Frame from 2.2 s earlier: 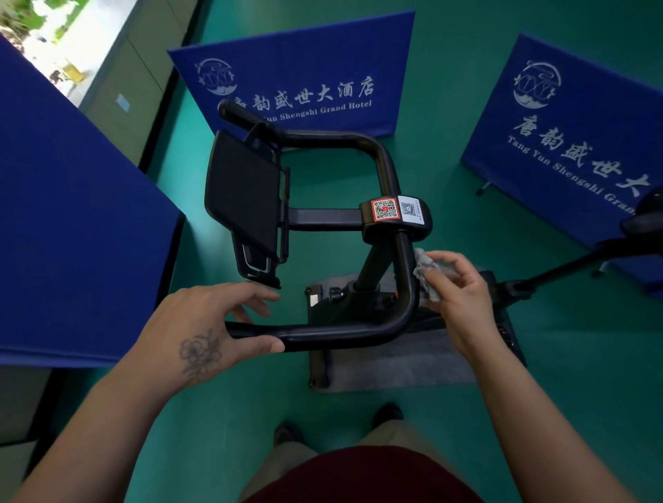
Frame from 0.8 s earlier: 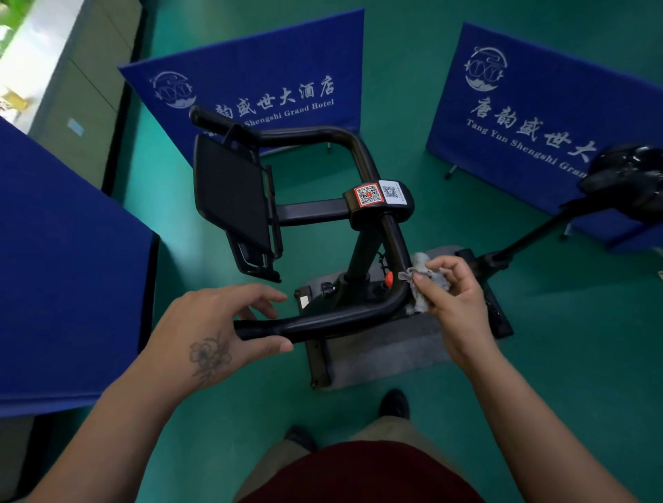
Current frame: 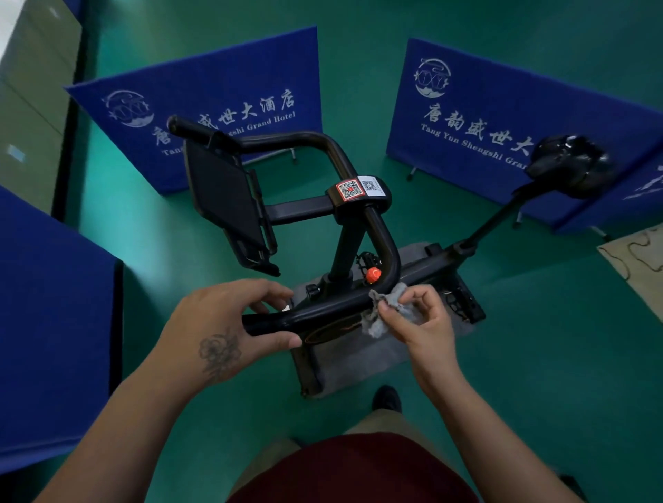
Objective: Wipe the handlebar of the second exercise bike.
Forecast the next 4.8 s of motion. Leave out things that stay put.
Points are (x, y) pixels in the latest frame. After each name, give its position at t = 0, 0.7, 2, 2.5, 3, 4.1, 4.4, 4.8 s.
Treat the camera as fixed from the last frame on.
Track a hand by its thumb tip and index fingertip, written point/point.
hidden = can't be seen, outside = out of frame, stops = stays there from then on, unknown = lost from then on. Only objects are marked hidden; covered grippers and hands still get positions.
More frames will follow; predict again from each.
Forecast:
grey cleaning cloth: (386, 311) (358, 324) (345, 323) (344, 332) (328, 330) (288, 346) (241, 358) (208, 357)
left hand: (305, 343)/(293, 298) (301, 348)/(292, 299) (375, 347)/(347, 334) (362, 324)/(331, 332) (332, 327)/(323, 342) (295, 330)/(288, 351) (257, 344)/(243, 362) (231, 349)/(200, 362)
right hand: (380, 306)/(401, 308) (365, 323)/(375, 323) (370, 318)/(349, 321) (403, 326)/(378, 307) (381, 234)/(370, 217) (350, 209)/(343, 178) stops

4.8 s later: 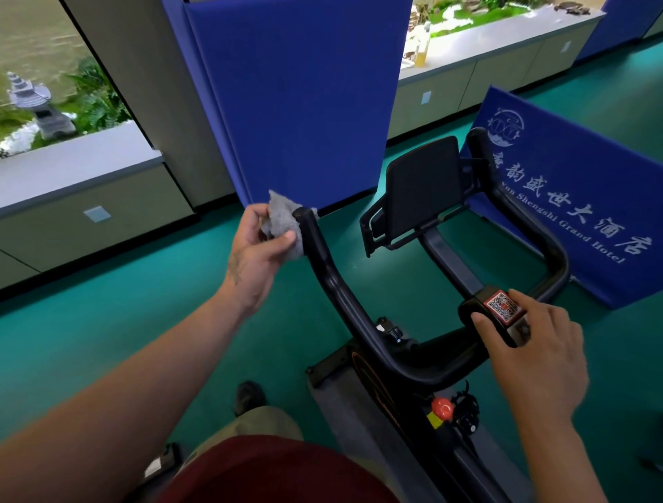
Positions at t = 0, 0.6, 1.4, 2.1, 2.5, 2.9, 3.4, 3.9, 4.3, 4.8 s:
grey cleaning cloth: (285, 224) (306, 191) (332, 207) (340, 248) (347, 269) (355, 278) (380, 312) (411, 352) (441, 361) (476, 343)
left hand: (295, 238)/(281, 220) (297, 210)/(299, 193) (317, 224)/(329, 209) (339, 266)/(344, 259) (339, 284)/(352, 271) (347, 293)/(363, 280) (380, 342)/(386, 310) (420, 390)/(420, 348) (449, 438)/(431, 368) (507, 398)/(495, 315)
right hand: (478, 318)/(516, 297) (478, 320)/(513, 297) (477, 321)/(514, 299) (476, 321)/(513, 299) (477, 322)/(515, 299) (477, 321)/(515, 300) (476, 321)/(514, 299) (477, 321)/(515, 298) (482, 323)/(514, 297) (505, 329)/(521, 304)

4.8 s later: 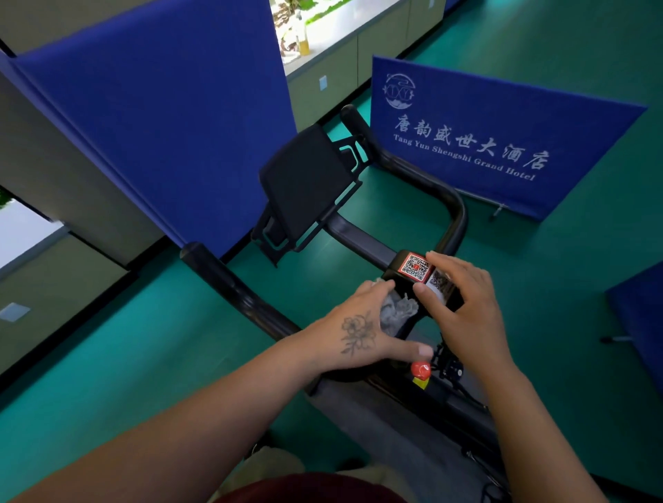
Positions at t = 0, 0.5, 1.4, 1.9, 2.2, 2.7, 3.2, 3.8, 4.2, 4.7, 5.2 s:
grey cleaning cloth: (397, 311) (408, 310) (395, 334) (353, 372) (314, 352) (245, 303) (181, 253) (33, 316) outside outside outside
left hand: (432, 353)/(408, 278) (389, 271)/(386, 248) (226, 310)/(213, 223) (187, 338)/(189, 234) (154, 351)/(165, 243) (103, 380)/(118, 261) (83, 388)/(79, 280) (19, 319)/(49, 309) outside outside outside
right hand: (419, 288)/(428, 258) (394, 328)/(419, 293) (388, 353)/(393, 342) (336, 388)/(347, 379) (297, 368)/(307, 349) (234, 314)/(240, 300) (168, 262)/(181, 246) (28, 333)/(43, 293) outside/(39, 299) outside outside

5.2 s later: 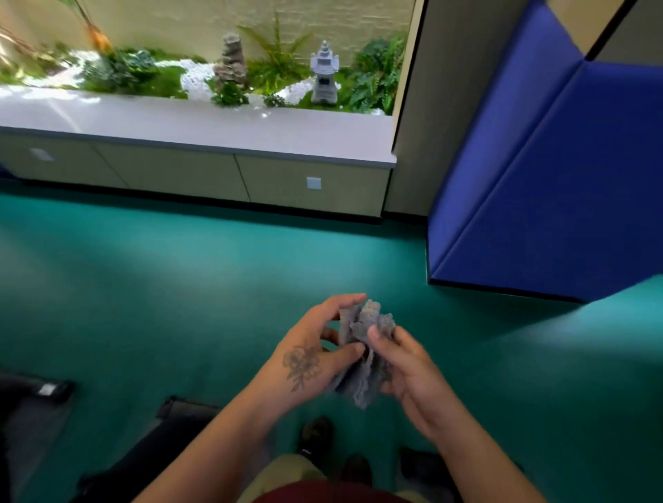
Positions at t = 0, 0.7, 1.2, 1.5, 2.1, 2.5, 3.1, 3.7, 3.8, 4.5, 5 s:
grey cleaning cloth: (364, 347) (244, 443) outside outside outside outside outside outside outside outside outside
left hand: (360, 344)/(368, 295) outside/(95, 464) outside outside outside outside outside outside outside outside outside
right hand: (363, 331)/(358, 327) (236, 449)/(230, 427) outside outside outside outside outside outside outside outside outside

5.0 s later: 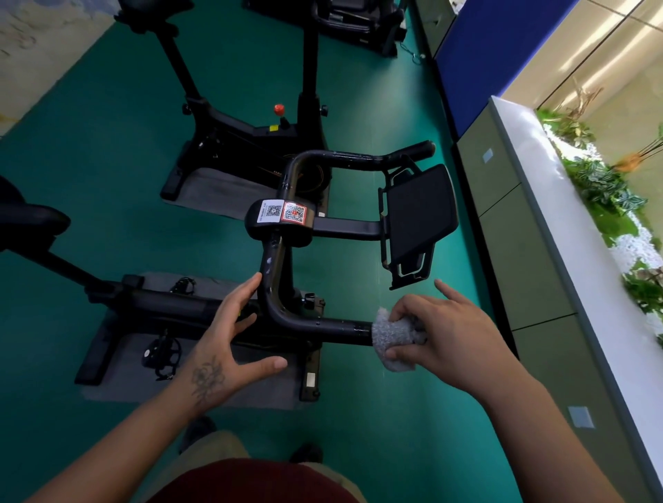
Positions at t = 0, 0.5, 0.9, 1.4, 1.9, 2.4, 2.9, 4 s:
grey cleaning cloth: (396, 338) (362, 337) (366, 337) (359, 334) (335, 333) (330, 330) (279, 315) (266, 290)
left hand: (288, 360)/(261, 276) (286, 361)/(257, 276) (275, 348)/(247, 266) (281, 327)/(261, 259) (281, 324)/(260, 260) (267, 321)/(259, 260) (257, 327)/(257, 260) (230, 284)/(237, 216)
right hand: (383, 353)/(397, 320) (348, 354)/(365, 323) (355, 354)/(370, 321) (349, 355)/(362, 322) (322, 347)/(334, 314) (319, 344)/(333, 319) (262, 321)/(288, 306) (252, 300)/(279, 283)

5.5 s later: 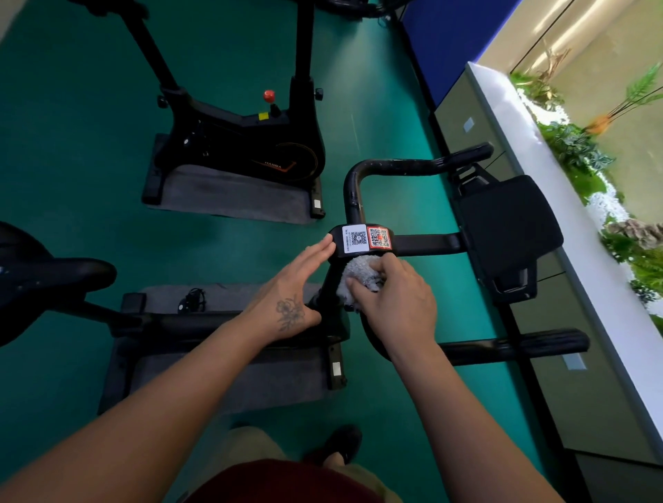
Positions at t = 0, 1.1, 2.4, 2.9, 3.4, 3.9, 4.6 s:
grey cleaning cloth: (359, 280) (382, 333) (356, 287) (361, 301) (355, 306) (355, 295) (358, 329)
left hand: (315, 315)/(335, 241) (372, 330)/(373, 305) (355, 276)/(351, 278) (368, 294)/(369, 281) (369, 309)/(362, 299) (368, 296)/(365, 286) (372, 331)/(366, 318)
right hand: (351, 277)/(374, 271) (387, 335)/(388, 312) (543, 321)/(542, 291) (541, 316)/(548, 289) (540, 316)/(546, 291) (537, 316)/(546, 292) (537, 317)/(545, 297)

